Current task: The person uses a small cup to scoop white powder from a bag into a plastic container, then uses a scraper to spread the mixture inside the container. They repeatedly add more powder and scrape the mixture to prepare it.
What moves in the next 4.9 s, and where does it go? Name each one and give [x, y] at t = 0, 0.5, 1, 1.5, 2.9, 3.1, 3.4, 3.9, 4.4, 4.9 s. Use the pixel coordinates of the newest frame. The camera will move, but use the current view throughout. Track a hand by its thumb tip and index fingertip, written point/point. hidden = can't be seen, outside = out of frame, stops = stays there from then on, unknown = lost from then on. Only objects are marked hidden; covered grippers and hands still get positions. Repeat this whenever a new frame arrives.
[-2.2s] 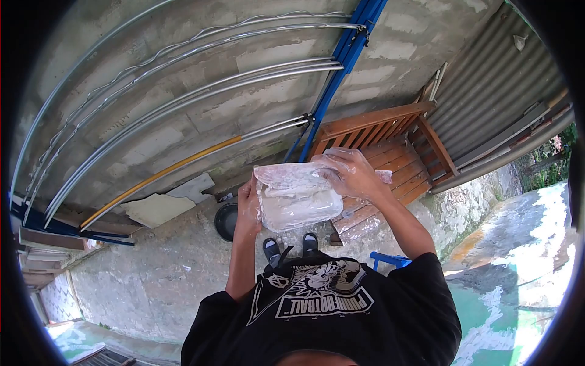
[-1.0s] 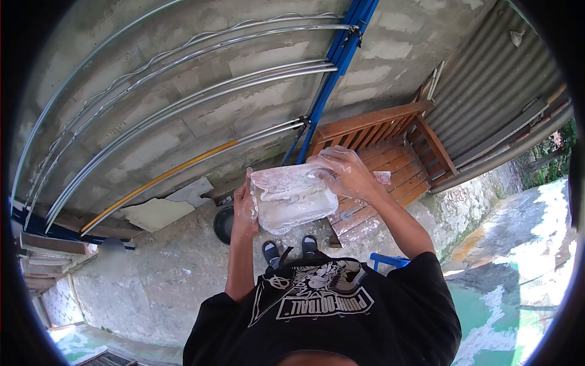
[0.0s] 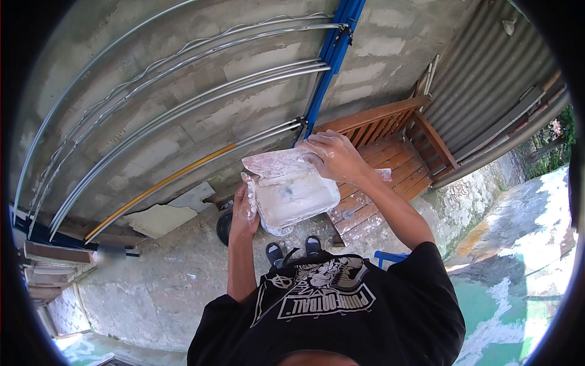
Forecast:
rectangular plastic container: [295, 197] [300, 200] [294, 181] [288, 210] [304, 199] [303, 201] [302, 203] [302, 203] [298, 206] [294, 209]
wide pinkish scraper: [281, 164] [279, 167] [276, 160] [272, 198] [293, 193] [291, 194] [290, 197] [291, 197] [285, 199] [280, 201]
small clear plastic cup: [347, 214] [347, 214] [347, 214] [328, 200] [313, 207] [312, 207] [313, 209] [317, 201] [327, 188] [334, 208]
left hand: [248, 180]/[261, 178] [263, 176]/[273, 178] [258, 173]/[265, 174] [264, 209]/[265, 208] [286, 203]/[290, 202] [284, 205]/[288, 204] [284, 208]/[286, 206] [284, 208]/[288, 208] [279, 211]/[281, 208] [274, 212]/[277, 211]
right hand: [308, 159]/[301, 147] [307, 163]/[298, 148] [352, 167]/[352, 159] [330, 202]/[338, 202] [309, 209]/[314, 205] [309, 211]/[313, 206] [311, 210]/[315, 207] [315, 206]/[318, 201] [331, 190]/[333, 191] [335, 206]/[339, 206]

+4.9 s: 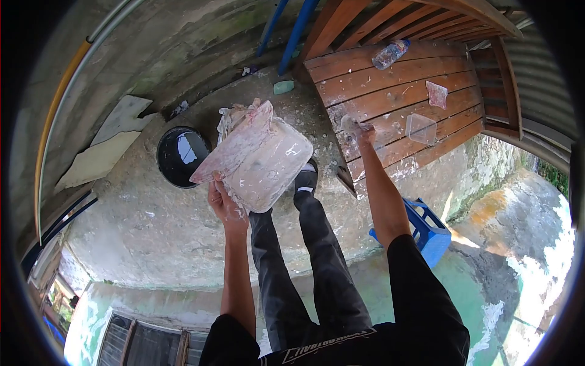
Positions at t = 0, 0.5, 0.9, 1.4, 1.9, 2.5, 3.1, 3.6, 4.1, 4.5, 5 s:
rectangular plastic container: [267, 166] [293, 240] hidden hidden hidden hidden hidden hidden hidden hidden hidden
wide pinkish scraper: [234, 145] [264, 191] hidden hidden hidden hidden hidden hidden hidden hidden hidden
small clear plastic cup: [351, 125] hidden hidden hidden [389, 260] stops
left hand: [216, 181]/[226, 170] [209, 223]/[229, 210] unknown
right hand: [353, 123]/[359, 122] [399, 235]/[431, 160] unknown

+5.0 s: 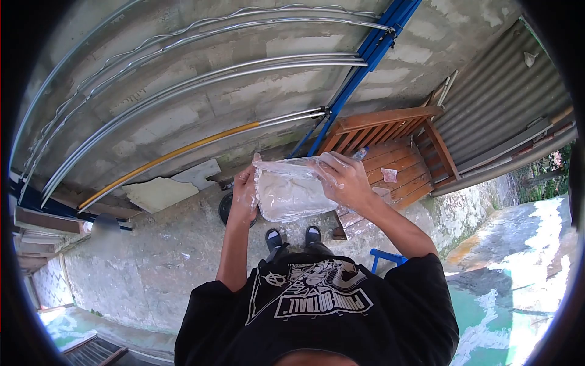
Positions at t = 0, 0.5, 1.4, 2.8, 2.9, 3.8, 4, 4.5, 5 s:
rectangular plastic container: [294, 191] [302, 195] [307, 187] [306, 170] [306, 171] [312, 172] [313, 174] [310, 170] [318, 177]
wide pinkish scraper: [292, 168] [302, 175] [302, 184] [315, 187] [318, 177] [313, 170] [313, 148] [317, 168] [320, 145]
left hand: [257, 160]/[273, 169] [265, 164]/[279, 175] [268, 162]/[284, 166] [265, 150]/[281, 156] [265, 150]/[281, 156] [270, 149]/[285, 156] [271, 148]/[286, 154] [267, 150]/[282, 156] [277, 155]/[289, 158]
right hand: [324, 173]/[312, 162] [335, 179]/[323, 167] [333, 187]/[320, 176] [345, 181]/[327, 176] [348, 171]/[331, 166] [337, 162]/[327, 154] [343, 149]/[332, 136] [345, 165]/[334, 156] [347, 147]/[341, 134]

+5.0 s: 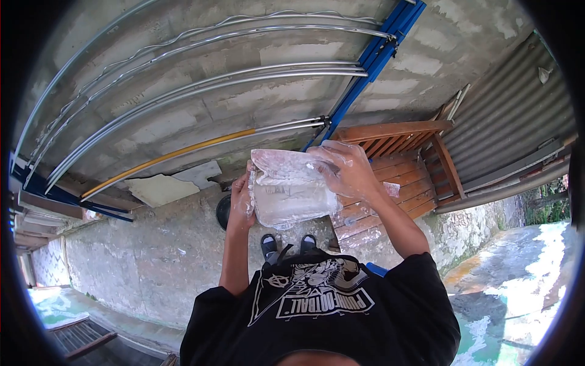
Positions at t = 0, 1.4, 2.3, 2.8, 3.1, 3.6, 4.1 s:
rectangular plastic container: [292, 195] [261, 224] [266, 213] [265, 216] [263, 217] [264, 213] [281, 210]
wide pinkish scraper: [290, 165] [244, 217] [250, 204] [249, 206] [247, 207] [249, 204] [269, 201]
small clear plastic cup: [349, 221] [339, 215] hidden hidden hidden [287, 212] [293, 210]
left hand: [251, 170]/[265, 174] [251, 229]/[243, 227] [249, 218]/[246, 214] [247, 220]/[246, 217] [245, 220]/[243, 216] [246, 216]/[247, 214] [265, 212]/[267, 212]
right hand: [320, 167]/[312, 154] [340, 211]/[342, 211] [281, 211]/[280, 206] [280, 217]/[281, 216] [283, 211]/[282, 214] [287, 210]/[291, 206] [289, 212]/[292, 204]

